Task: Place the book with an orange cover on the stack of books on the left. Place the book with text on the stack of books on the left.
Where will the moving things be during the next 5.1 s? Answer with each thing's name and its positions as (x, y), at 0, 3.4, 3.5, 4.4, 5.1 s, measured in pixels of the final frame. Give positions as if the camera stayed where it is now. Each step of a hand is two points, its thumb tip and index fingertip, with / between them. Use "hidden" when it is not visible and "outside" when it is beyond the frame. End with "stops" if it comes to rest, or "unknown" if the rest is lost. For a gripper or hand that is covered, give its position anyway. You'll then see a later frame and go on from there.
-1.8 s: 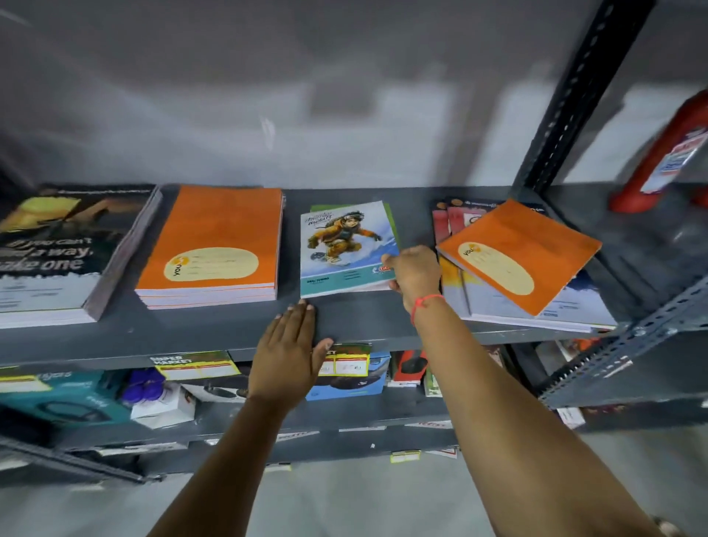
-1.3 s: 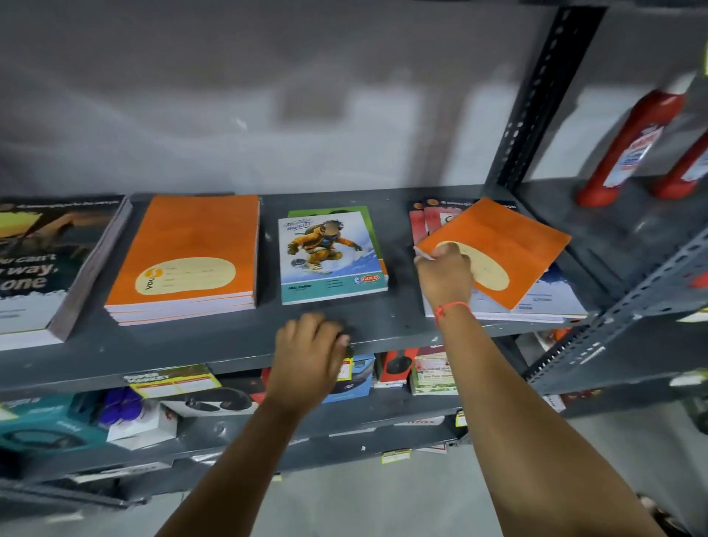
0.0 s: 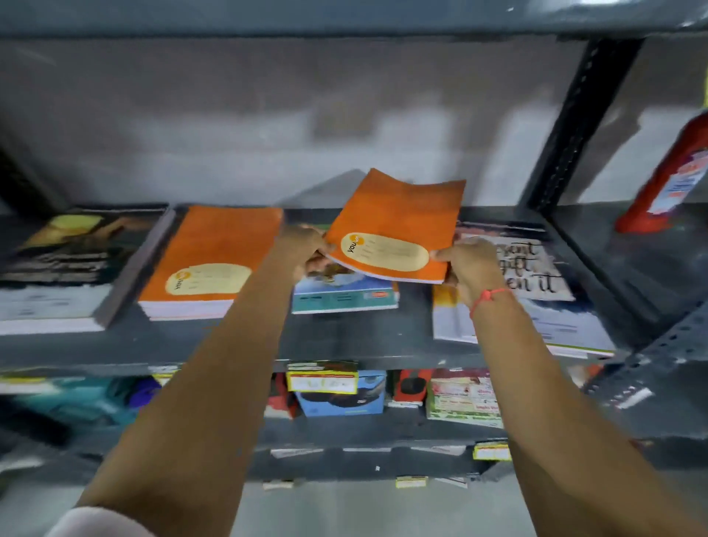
orange notebook: (395, 227) (219, 263) stops
"Present is a gift" notebook: (529, 286) (157, 251) (163, 260) (127, 236) (127, 236)
"Present is a gift" notebook: (445, 313) (445, 313) (445, 313) (445, 313) (513, 291)
right hand: (427, 267)/(429, 265) (111, 284)/(102, 281) (108, 295)/(110, 294) (434, 266)/(429, 259) (564, 340)/(570, 339)

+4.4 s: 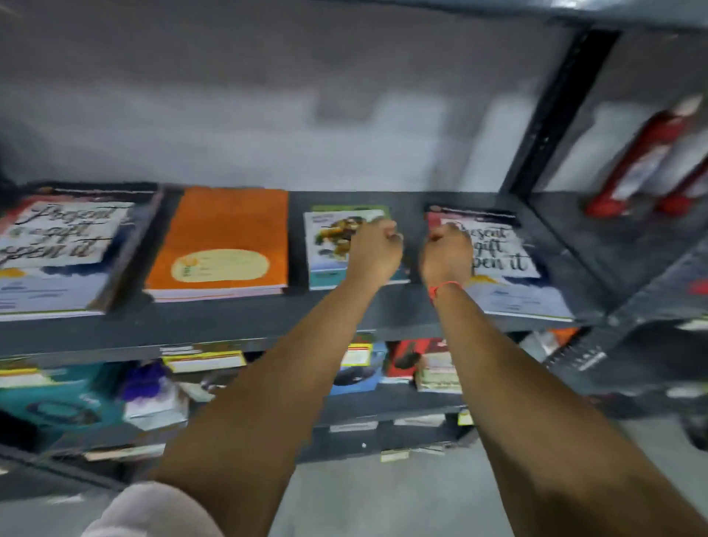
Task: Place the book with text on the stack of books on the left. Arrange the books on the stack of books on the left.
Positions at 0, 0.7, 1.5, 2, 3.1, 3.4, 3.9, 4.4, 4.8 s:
"Present is a gift" notebook: (498, 261) (493, 258) (169, 194) outside (3, 252) (11, 250) (14, 246) (19, 242) (20, 240)
stack of dark-covered notebooks: (72, 277) (72, 277) (72, 277) (72, 277) (38, 307) (39, 308) (37, 306) (35, 305) (30, 303)
left hand: (391, 239)/(398, 251) (440, 285)/(439, 277) (96, 230)/(78, 220) outside outside outside outside outside outside
right hand: (442, 241)/(435, 235) (549, 306)/(552, 306) (261, 221)/(268, 214) (69, 273)/(57, 276) (56, 324)/(103, 265) (67, 320)/(103, 273) (73, 313)/(108, 273) (72, 305)/(106, 272) (72, 302)/(105, 273)

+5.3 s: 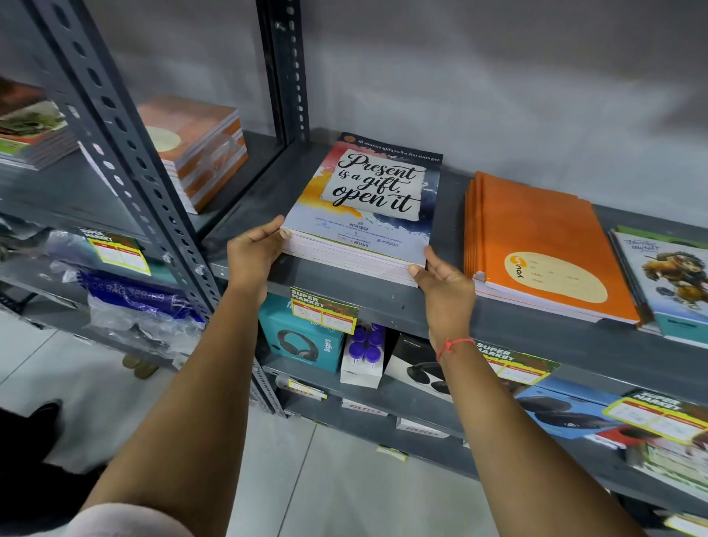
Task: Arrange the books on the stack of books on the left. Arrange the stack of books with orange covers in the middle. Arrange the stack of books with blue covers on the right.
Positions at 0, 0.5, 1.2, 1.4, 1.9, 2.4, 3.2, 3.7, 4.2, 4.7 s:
orange notebook: (549, 246) (549, 246) (549, 246) (550, 244) (547, 245) (542, 235) stops
stack of notebooks with green cover: (662, 236) (662, 236) (662, 236) (662, 236) (662, 236) (662, 236) (662, 236) (662, 236) (653, 238) (620, 320)
left hand: (286, 232)/(280, 220) (287, 236)/(283, 222) (488, 269)/(467, 251) (488, 270)/(474, 255) (486, 282)/(474, 260) (478, 270)/(467, 256) (490, 283)/(470, 261) (680, 324)/(633, 287) (686, 345)/(643, 291) (664, 325)/(643, 295)
right hand: (410, 269)/(426, 250) (417, 269)/(426, 250) (639, 298)/(652, 285) (606, 295)/(619, 280) (593, 316)/(609, 284) (595, 303)/(610, 284) (613, 311)/(629, 286) outside outside outside

